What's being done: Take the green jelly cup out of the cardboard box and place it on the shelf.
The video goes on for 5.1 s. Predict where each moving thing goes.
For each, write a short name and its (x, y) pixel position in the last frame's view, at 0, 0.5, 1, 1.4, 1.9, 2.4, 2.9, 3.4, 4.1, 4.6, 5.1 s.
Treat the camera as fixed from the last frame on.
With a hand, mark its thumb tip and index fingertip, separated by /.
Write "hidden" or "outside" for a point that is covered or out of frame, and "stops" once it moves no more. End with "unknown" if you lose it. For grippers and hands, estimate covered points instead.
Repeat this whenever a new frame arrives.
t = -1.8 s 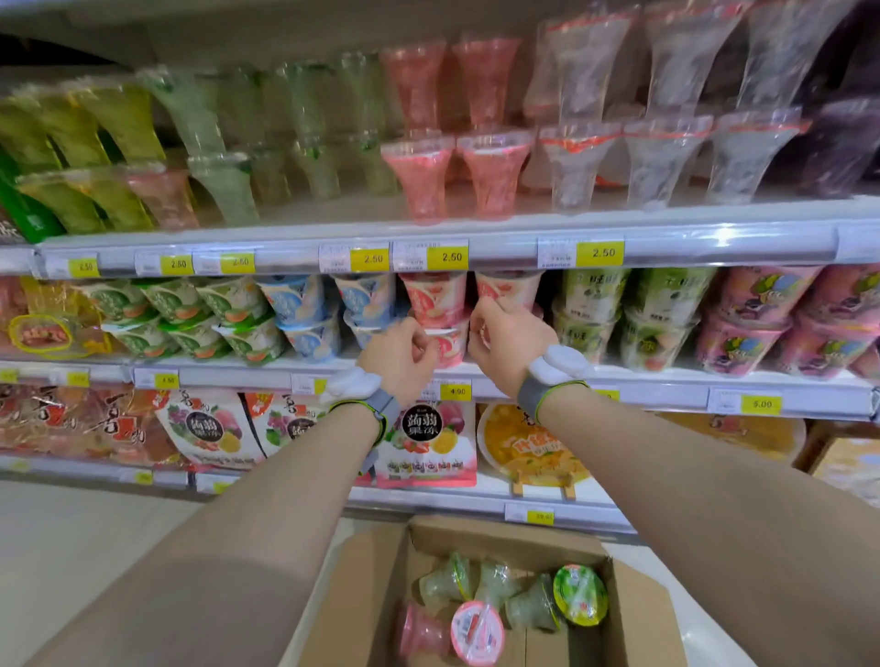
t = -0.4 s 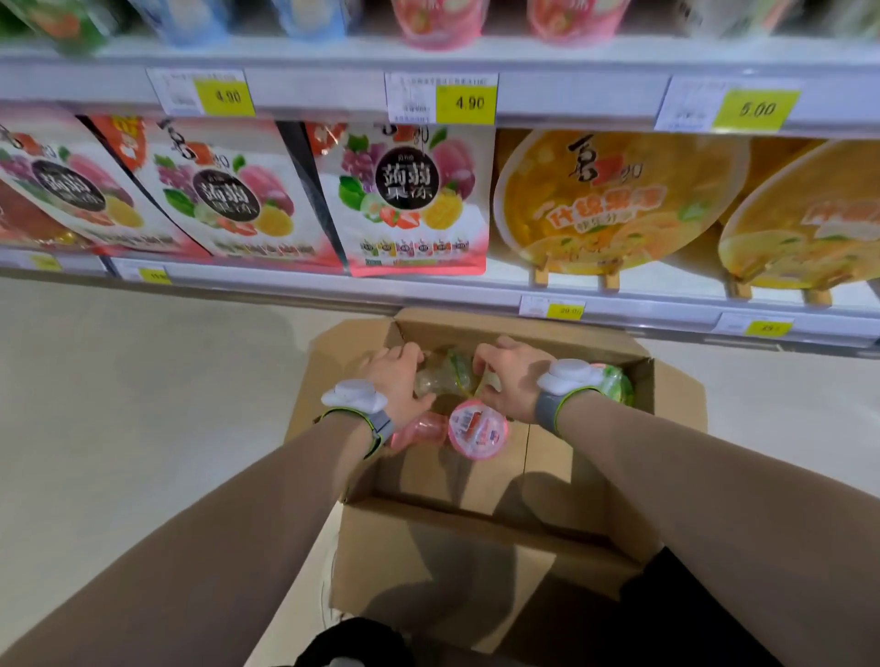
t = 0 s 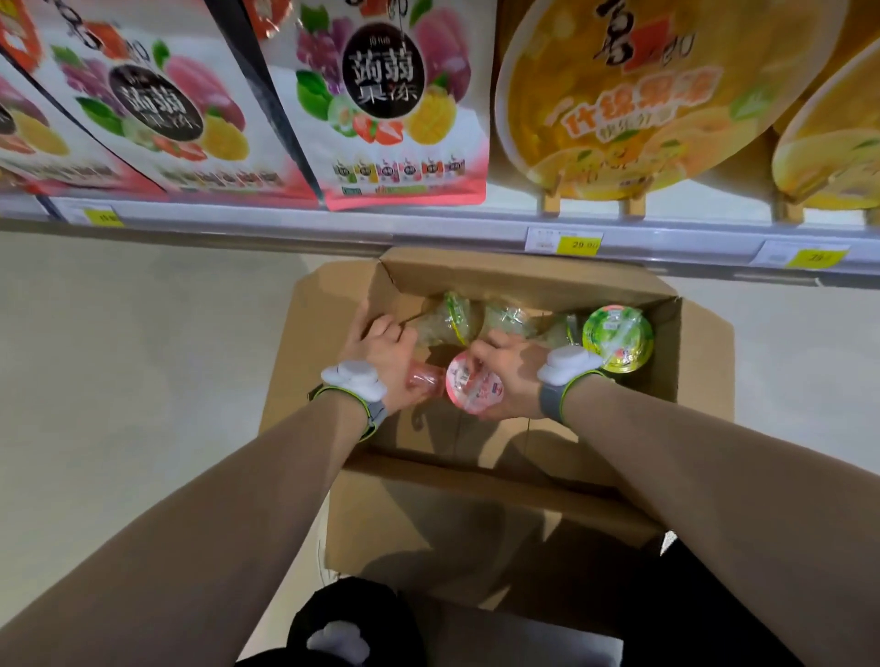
pink jelly cup: (424, 380) (422, 382) (428, 379) (426, 323) (392, 160) hidden hidden hidden hidden hidden hidden
pink jelly cup: (474, 382) (473, 380) (479, 362) (497, 299) (504, 141) outside hidden hidden hidden hidden hidden
left hand: (436, 386)/(414, 336) (407, 378)/(404, 352) (418, 404)/(423, 342) (447, 360)/(417, 277) (417, 219)/(379, 72) unknown
right hand: (479, 418)/(476, 369) (479, 416)/(481, 368) (485, 400)/(485, 346) (489, 340)/(497, 272) (477, 202)/(513, 73) unknown

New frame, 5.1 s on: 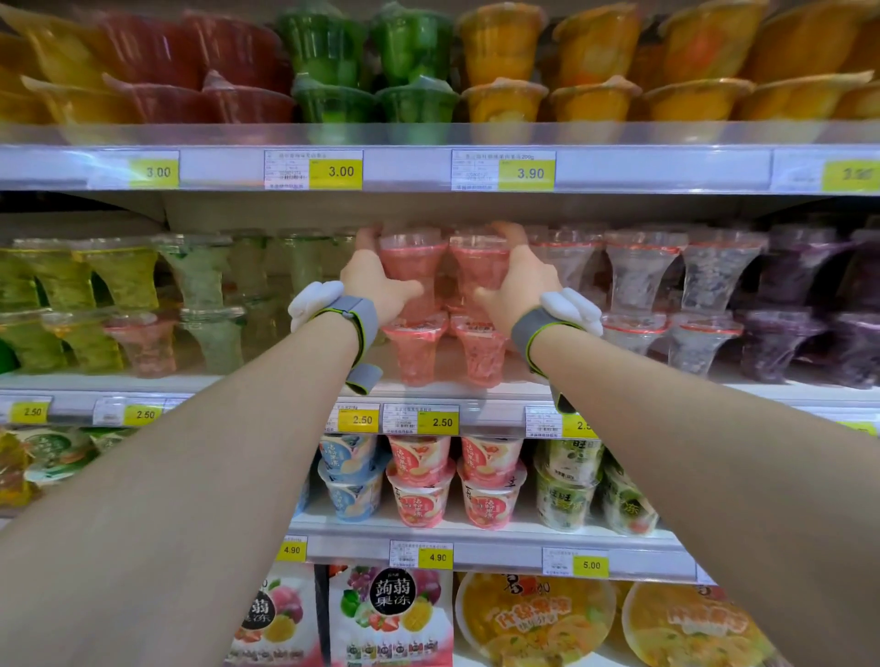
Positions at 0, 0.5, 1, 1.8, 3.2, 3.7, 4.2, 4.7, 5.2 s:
left hand: (419, 283)/(385, 264) (428, 303)/(394, 310) (410, 305)/(392, 314) (428, 308)/(390, 303) (413, 384)/(395, 406) (431, 525)/(400, 550) (459, 657)/(438, 666) outside outside
right hand: (474, 282)/(500, 223) (482, 291)/(506, 224) (488, 300)/(516, 224) (489, 303)/(528, 230) (471, 398)/(489, 417) (468, 531)/(495, 549) outside outside outside

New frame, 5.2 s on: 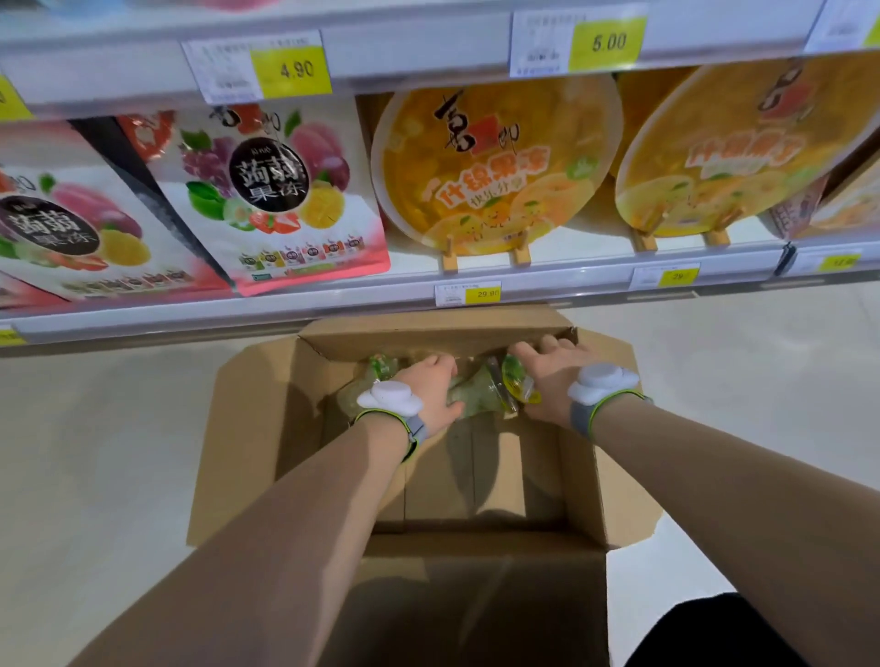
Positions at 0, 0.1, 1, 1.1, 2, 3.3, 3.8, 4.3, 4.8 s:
green jelly cup: (481, 391) (481, 391) (488, 392) (480, 388) (212, 163) hidden hidden hidden hidden
green jelly cup: (521, 378) (524, 376) (519, 392) (514, 390) (254, 150) hidden hidden hidden hidden
left hand: (466, 399)/(455, 369) (471, 409)/(466, 375) (483, 413)/(473, 357) (477, 413)/(466, 352) (261, 193)/(127, 88) unknown
right hand: (529, 404)/(515, 354) (535, 404)/(518, 354) (521, 410)/(514, 348) (512, 410)/(509, 340) (288, 197)/(322, 60) unknown

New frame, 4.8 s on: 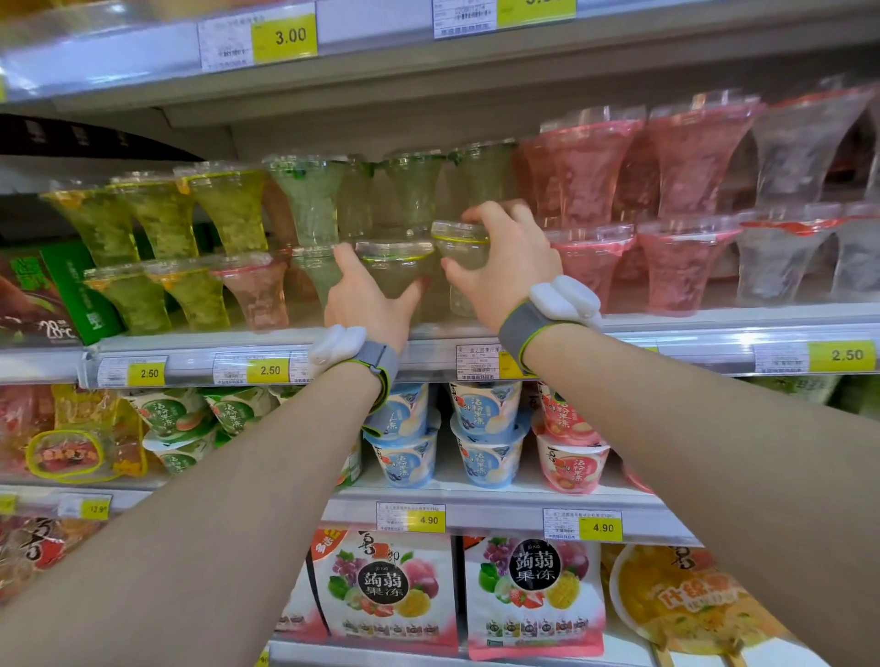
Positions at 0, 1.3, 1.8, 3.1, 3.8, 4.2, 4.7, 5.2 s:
left hand: (422, 273)/(353, 258) (419, 286)/(345, 255) (409, 308)/(364, 295) (462, 438)/(450, 458) (511, 542)/(499, 551) (555, 598)/(541, 604) (580, 652)/(568, 651) outside
right hand: (446, 254)/(465, 217) (461, 282)/(466, 235) (484, 295)/(493, 288) (502, 429)/(522, 439) (558, 537)/(573, 541) (585, 584)/(602, 593) (597, 617)/(613, 620) outside

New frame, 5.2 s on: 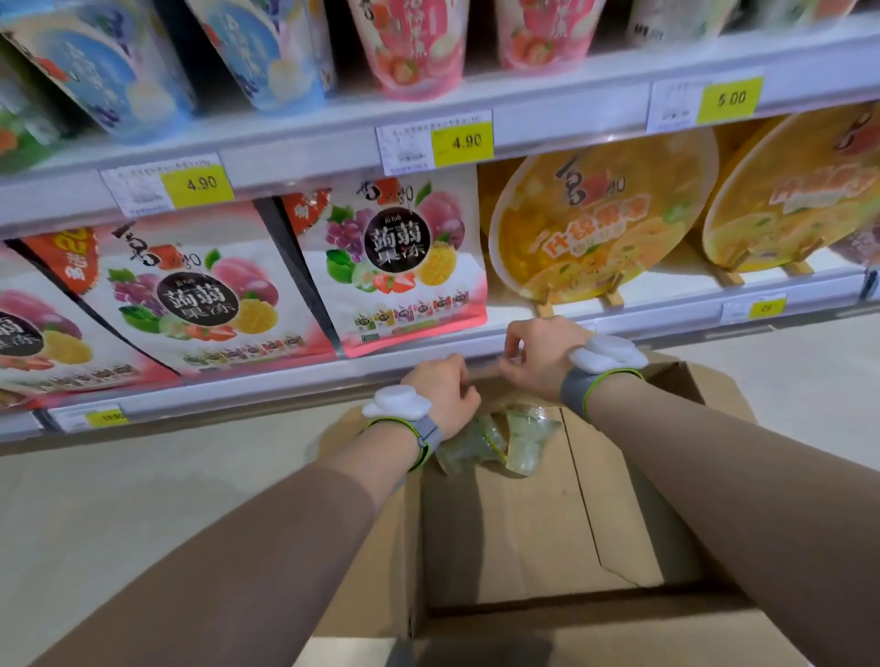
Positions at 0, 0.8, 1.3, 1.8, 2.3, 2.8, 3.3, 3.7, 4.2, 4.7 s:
green jelly cup: (472, 443) (484, 428) (494, 449) (476, 426) (458, 374) (360, 282) (235, 130) outside hidden hidden
green jelly cup: (528, 437) (524, 433) (529, 445) (527, 420) (517, 357) (438, 247) (331, 34) outside hidden hidden
left hand: (471, 385)/(462, 379) (491, 459)/(461, 407) (490, 475)/(469, 418) (488, 453)/(458, 392) (480, 396)/(450, 335) (407, 292)/(345, 230) (313, 147)/(209, 47) outside unknown
right hand: (498, 357)/(510, 355) (506, 428)/(533, 403) (511, 437)/(528, 412) (505, 410)/(524, 377) (498, 345)/(515, 297) (413, 255)/(453, 176) (305, 82)/outside outside unknown

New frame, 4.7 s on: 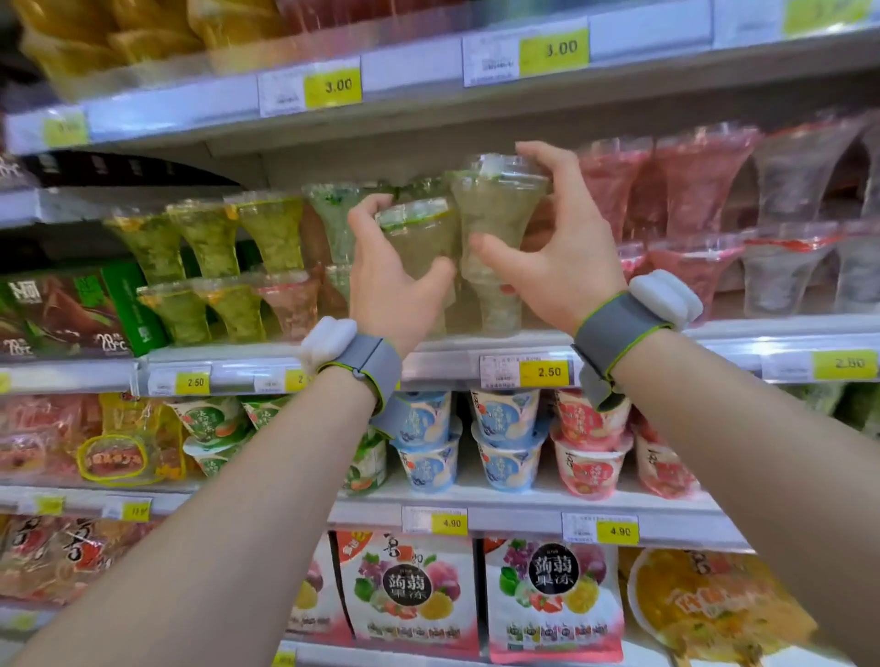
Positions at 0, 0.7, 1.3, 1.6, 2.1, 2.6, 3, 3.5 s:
green jelly cup: (419, 245) (408, 204) (411, 208) (413, 209) (409, 207) (411, 215) stops
green jelly cup: (495, 213) (485, 194) (498, 203) stops
left hand: (441, 256)/(392, 207) (435, 204)/(379, 170) (440, 222)/(369, 172) (441, 224)/(371, 174) (438, 225)/(355, 169) (435, 230)/(387, 213) (472, 257)/(459, 273) (516, 306)/(499, 339)
right hand: (478, 236)/(516, 150) (451, 204)/(501, 144) (471, 224)/(514, 148) (471, 227)/(511, 148) (468, 238)/(512, 136) (490, 250)/(531, 162) (519, 276)/(546, 233) (567, 318)/(576, 310)

